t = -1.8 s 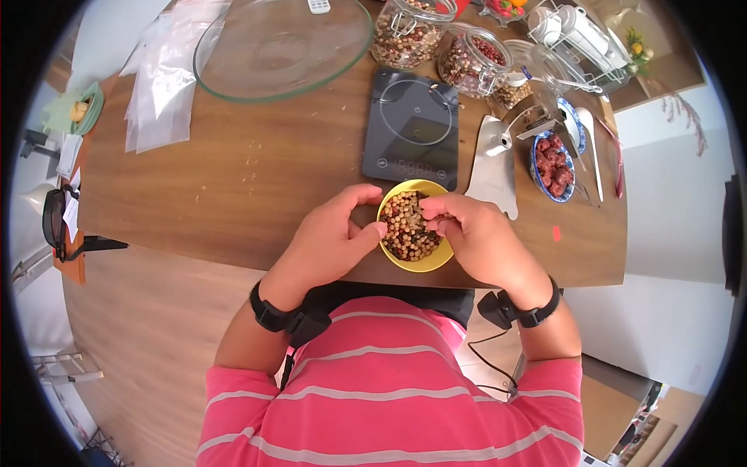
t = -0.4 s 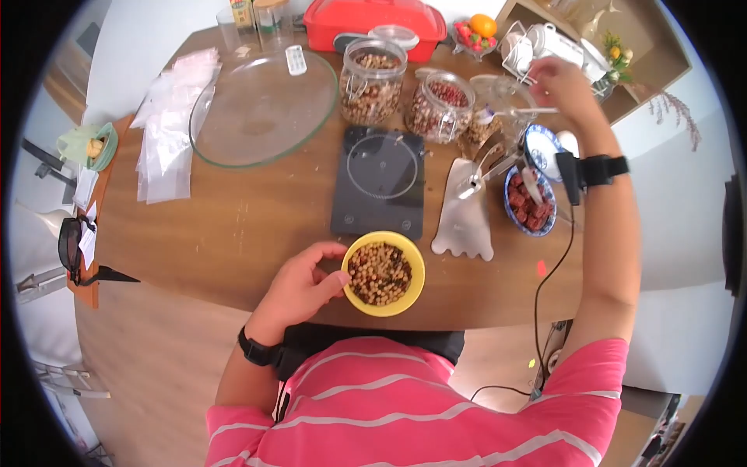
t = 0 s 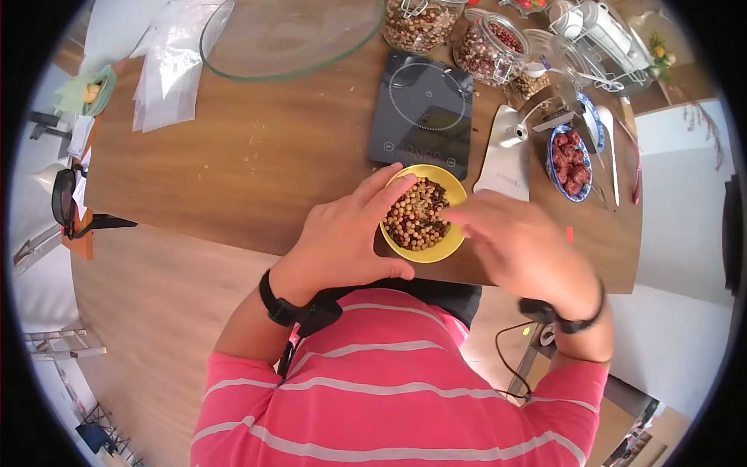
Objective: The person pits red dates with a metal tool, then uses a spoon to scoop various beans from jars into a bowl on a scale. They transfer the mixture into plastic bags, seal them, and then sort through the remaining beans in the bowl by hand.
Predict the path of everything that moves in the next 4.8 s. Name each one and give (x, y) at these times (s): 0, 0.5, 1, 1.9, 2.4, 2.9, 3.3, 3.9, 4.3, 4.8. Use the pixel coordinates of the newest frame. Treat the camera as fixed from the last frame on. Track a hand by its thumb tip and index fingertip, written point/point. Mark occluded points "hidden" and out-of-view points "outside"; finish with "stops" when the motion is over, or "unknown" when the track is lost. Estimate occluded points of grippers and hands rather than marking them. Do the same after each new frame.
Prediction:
yellow bowl of mixed beans: (423, 214) (412, 215) (403, 207) (410, 206) (408, 206) (407, 206) (409, 209) (416, 211) stops
handful of beans: hidden hidden (395, 210) (423, 203) (424, 204) (432, 203) (427, 194) hidden hidden hidden
left hand: (404, 271)/(404, 176) (401, 265)/(394, 176) (393, 264)/(385, 164) (395, 262)/(388, 162) (396, 231)/(396, 196) (385, 226)/(390, 193) (385, 225)/(391, 195) (385, 226)/(392, 197) (388, 227)/(391, 198) (384, 224)/(385, 188)
right hand: (485, 239)/(459, 210) (417, 223)/(395, 197) (403, 182)/(381, 182) (427, 208)/(412, 182) (419, 209)/(407, 193) (433, 201)/(418, 196) (440, 176)/(416, 172) (627, 72)/(609, 55) (583, 51)/(575, 44) (589, 54)/(575, 36)

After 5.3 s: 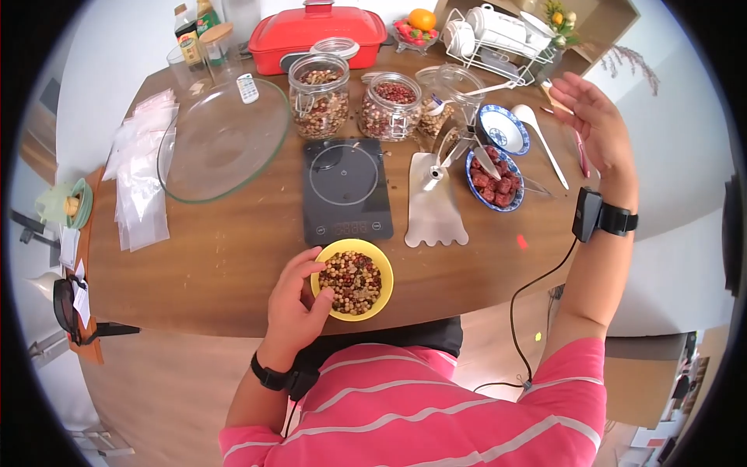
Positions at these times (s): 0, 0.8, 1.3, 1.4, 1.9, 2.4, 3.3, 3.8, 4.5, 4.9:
handful of beans: hidden hidden hidden hidden (330, 283) (349, 271) (366, 267) (363, 270) stops
left hand: (326, 293)/(321, 266) (353, 317)/(314, 244) (353, 326)/(314, 248) (355, 330)/(312, 248) (351, 327)/(311, 247) (354, 328)/(315, 247) stops
right hand: (572, 100)/(562, 77) (560, 195)/(555, 180) (363, 282)/(343, 275) (360, 287)/(341, 281) (324, 258)/(319, 268) (356, 246)/(336, 260) (358, 271)/(350, 268) (355, 272)/(348, 273) (356, 270)/(347, 265) (365, 268)/(355, 263)

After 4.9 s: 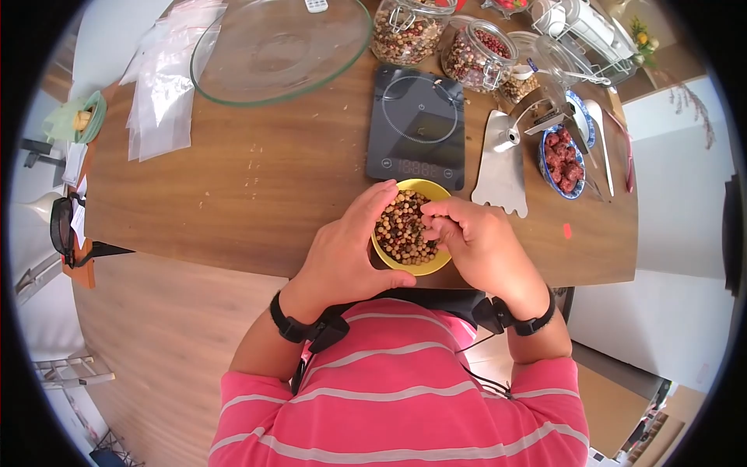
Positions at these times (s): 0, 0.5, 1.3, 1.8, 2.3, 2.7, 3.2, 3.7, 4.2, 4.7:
yellow bowl of mixed beans: (413, 228) (412, 229) (409, 227) (416, 230) (416, 230) (411, 228) (413, 228) (400, 233) (395, 236) (391, 230)
handful of beans: (433, 219) (432, 216) (441, 230) (463, 241) (486, 253) hidden hidden hidden hidden hidden
left hand: (411, 285)/(394, 185) (409, 284)/(398, 189) (402, 257)/(399, 204) (428, 234)/(439, 226) (407, 222)/(412, 214) (376, 219)/(372, 202) (372, 217)/(361, 206) (360, 215)/(348, 216) (365, 222)/(352, 215) (360, 214)/(354, 204)
right hand: (440, 219)/(427, 210) (475, 181)/(417, 197) (480, 189)/(425, 198) (453, 187)/(403, 199) (500, 209)/(465, 245) (631, 52)/(628, 84) (571, 17)/(559, 36) (592, 46)/(571, 30) (420, 230)/(390, 209) (410, 237)/(386, 220)

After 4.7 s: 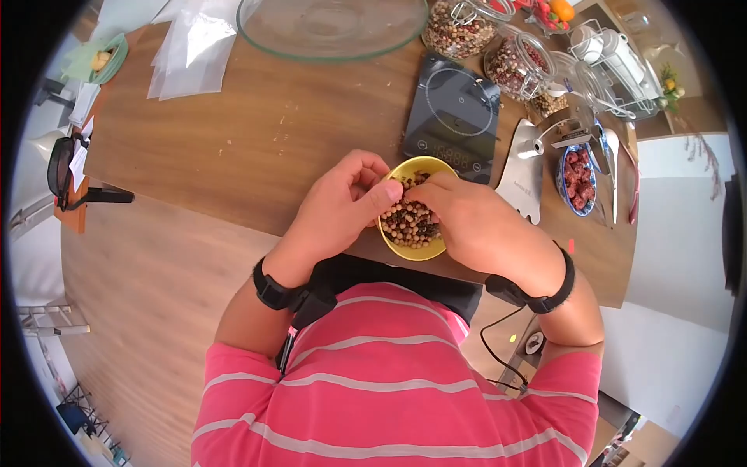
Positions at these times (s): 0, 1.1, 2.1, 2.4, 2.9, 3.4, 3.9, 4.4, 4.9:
yellow bowl of mixed beans: (418, 209) (428, 210) (434, 211) stops
handful of beans: hidden (435, 190) (450, 208) (451, 212) (455, 202) (458, 192) (479, 201) hidden hidden
left hand: (397, 186)/(388, 176) (400, 187)/(387, 180) (391, 192)/(386, 183) (391, 195)/(386, 186) (392, 197)/(386, 185) (392, 195)/(387, 183) (389, 196)/(386, 184) (407, 195)/(410, 169) (393, 191)/(391, 173)
right hand: (439, 218)/(418, 198) (474, 158)/(425, 171) (454, 211)/(437, 184) (457, 220)/(433, 191) (466, 209)/(448, 188) (468, 185)/(449, 178) (516, 179)/(475, 178) (515, 206)/(491, 196) (641, 97)/(631, 87)

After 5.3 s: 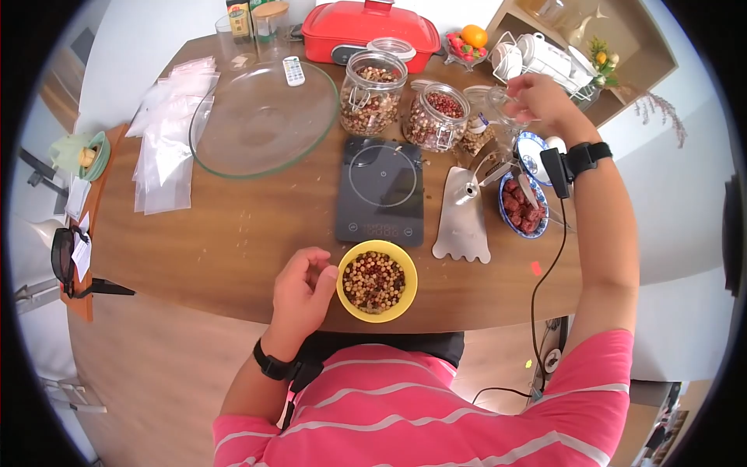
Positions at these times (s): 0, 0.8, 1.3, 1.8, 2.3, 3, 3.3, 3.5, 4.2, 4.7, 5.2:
yellow bowl of mixed beans: (377, 280) (369, 289) stops
handful of beans: hidden hidden hidden (355, 280) (369, 278) (381, 277) (382, 277) (380, 275) (371, 277) (364, 274) (350, 277)
left hand: (332, 270)/(325, 258) (343, 274)/(333, 271) (330, 259)/(327, 264) (333, 256)/(329, 262) (335, 261)/(330, 262) (336, 266)/(331, 261) (336, 268)/(330, 261) (335, 269)/(330, 261) (338, 269)/(338, 253) (323, 248)/(360, 261) (315, 243)/(361, 248)
right hand: (516, 91)/(509, 86) (384, 288)/(362, 266) (372, 295)/(350, 294) (362, 258)/(345, 267) (370, 282)/(356, 266) (376, 283)/(363, 267) (371, 285)/(360, 272) (368, 278)/(358, 272) (405, 241)/(359, 256) (404, 246)/(354, 248) (410, 242)/(358, 240)

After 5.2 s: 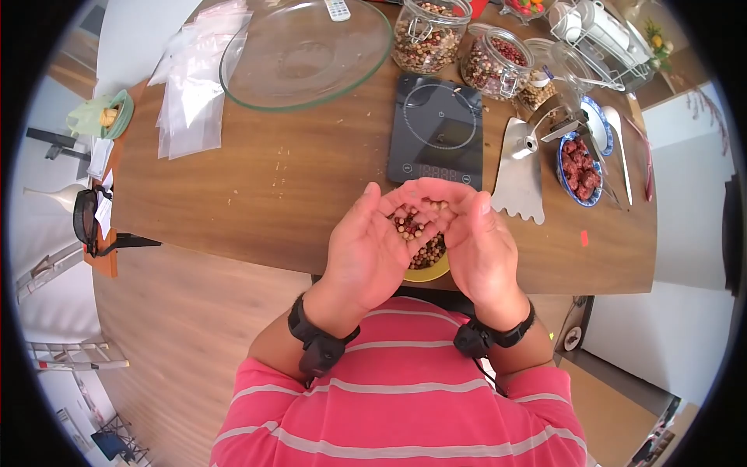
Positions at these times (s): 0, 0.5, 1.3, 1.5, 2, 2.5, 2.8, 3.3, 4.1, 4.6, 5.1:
handful of beans: (410, 224) (396, 219) (395, 220) (398, 218) (404, 218) (407, 235) (402, 239) (397, 229) hidden hidden hidden
left hand: (368, 183)/(422, 192) (352, 177)/(408, 179) (359, 182)/(410, 185) (361, 181)/(414, 184) (371, 183)/(424, 185) (377, 189)/(432, 196) (375, 192)/(432, 200) (371, 187)/(423, 192) (383, 193)/(436, 205) (358, 177)/(374, 214) (559, 43)/(520, 59)
right hand: (487, 189)/(422, 181) (446, 215)/(435, 201) (438, 233)/(437, 222) (444, 227)/(449, 215) (438, 224)/(442, 214) (432, 243)/(430, 229) (424, 238)/(425, 226) (440, 242)/(434, 228) (413, 253)/(410, 240) (456, 241)/(456, 233) (504, 253)/(509, 249)

